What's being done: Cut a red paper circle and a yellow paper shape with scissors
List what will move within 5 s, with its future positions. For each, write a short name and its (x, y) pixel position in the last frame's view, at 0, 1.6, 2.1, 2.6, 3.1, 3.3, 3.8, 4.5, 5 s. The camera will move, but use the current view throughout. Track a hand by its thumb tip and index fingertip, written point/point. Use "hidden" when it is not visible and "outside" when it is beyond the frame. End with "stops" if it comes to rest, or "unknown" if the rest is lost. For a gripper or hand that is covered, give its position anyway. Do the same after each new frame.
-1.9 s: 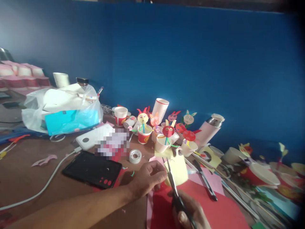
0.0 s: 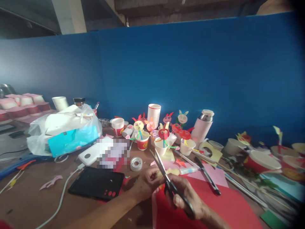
black-handled scissors: (169, 184) hidden hidden (164, 185) (165, 186) (165, 186) (166, 186) (164, 185) (162, 186)
yellow paper with drawn outlines: (172, 172) (145, 156) (155, 156) (155, 156) (157, 155) (158, 156) (158, 153) (160, 155) (162, 163)
left hand: (168, 179)/(162, 181) (147, 155)/(146, 157) (147, 155)/(145, 158) (147, 155)/(146, 160) (149, 157)/(150, 162) (149, 157)/(148, 162) (152, 161)/(151, 168) (152, 170)/(150, 171) (152, 173)/(149, 175)

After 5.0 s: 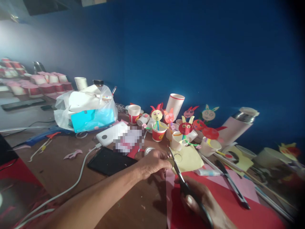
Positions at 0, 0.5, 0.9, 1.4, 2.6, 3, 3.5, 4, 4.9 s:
yellow paper with drawn outlines: (186, 159) (186, 161) (187, 162) (188, 163) (189, 163) (189, 164) (192, 162) (187, 165) (187, 166)
left hand: (172, 167)/(168, 168) (172, 168)/(169, 169) (171, 168)/(169, 169) (173, 167)/(170, 167) (173, 164)/(170, 166) (173, 165)/(171, 167) (179, 164)/(173, 166) (171, 162)/(168, 164) (172, 163)/(169, 163)
right hand: (185, 196)/(176, 187) (185, 198)/(176, 186) (186, 198)/(177, 189) (186, 195)/(177, 185) (186, 196)/(176, 183) (185, 197)/(175, 185) (188, 192)/(177, 179) (186, 195)/(174, 183) (187, 197)/(179, 196)

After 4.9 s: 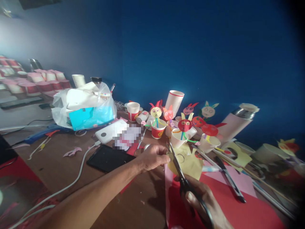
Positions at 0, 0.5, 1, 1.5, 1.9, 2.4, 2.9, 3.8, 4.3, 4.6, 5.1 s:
yellow paper with drawn outlines: (186, 162) (184, 164) (183, 166) (183, 166) (182, 167) (187, 161) (185, 167) (182, 167) (178, 169) (175, 168) (174, 169)
left hand: (171, 160)/(167, 160) (170, 162)/(167, 163) (168, 162)/(165, 163) (168, 161)/(164, 162) (169, 161)/(164, 162) (177, 158)/(173, 159) (176, 158)/(169, 160) (174, 160)/(169, 162) (171, 161)/(168, 163) (170, 163)/(167, 164) (170, 164)/(167, 165)
right hand: (185, 192)/(178, 191) (186, 193)/(174, 181) (186, 194)/(175, 182) (185, 193)/(175, 183) (184, 194)/(175, 183) (186, 187)/(176, 174) (184, 192)/(174, 181) (185, 193)/(174, 183) (184, 194)/(173, 181) (185, 198)/(172, 181) (185, 198)/(179, 196)

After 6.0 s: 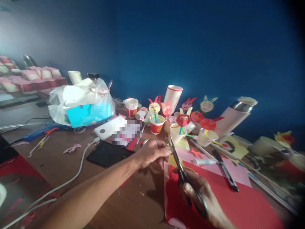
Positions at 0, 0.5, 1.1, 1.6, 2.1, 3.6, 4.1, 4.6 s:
yellow paper with drawn outlines: (173, 159) (170, 161) (169, 161) (169, 161) (172, 158) (165, 154) stops
right hand: (183, 183)/(172, 172) (182, 185)/(170, 173) (181, 186)/(172, 176) (181, 186)/(172, 175) (182, 184)/(173, 172) (182, 187)/(173, 176) (182, 187)/(172, 175) (183, 189)/(172, 178)

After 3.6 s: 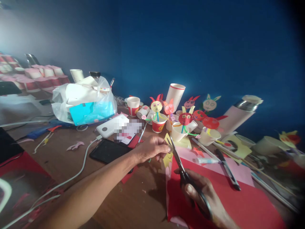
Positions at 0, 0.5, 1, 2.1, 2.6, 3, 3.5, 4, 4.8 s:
yellow paper with drawn outlines: (168, 152) (170, 151) (170, 152) (176, 151) (173, 148) (171, 148) stops

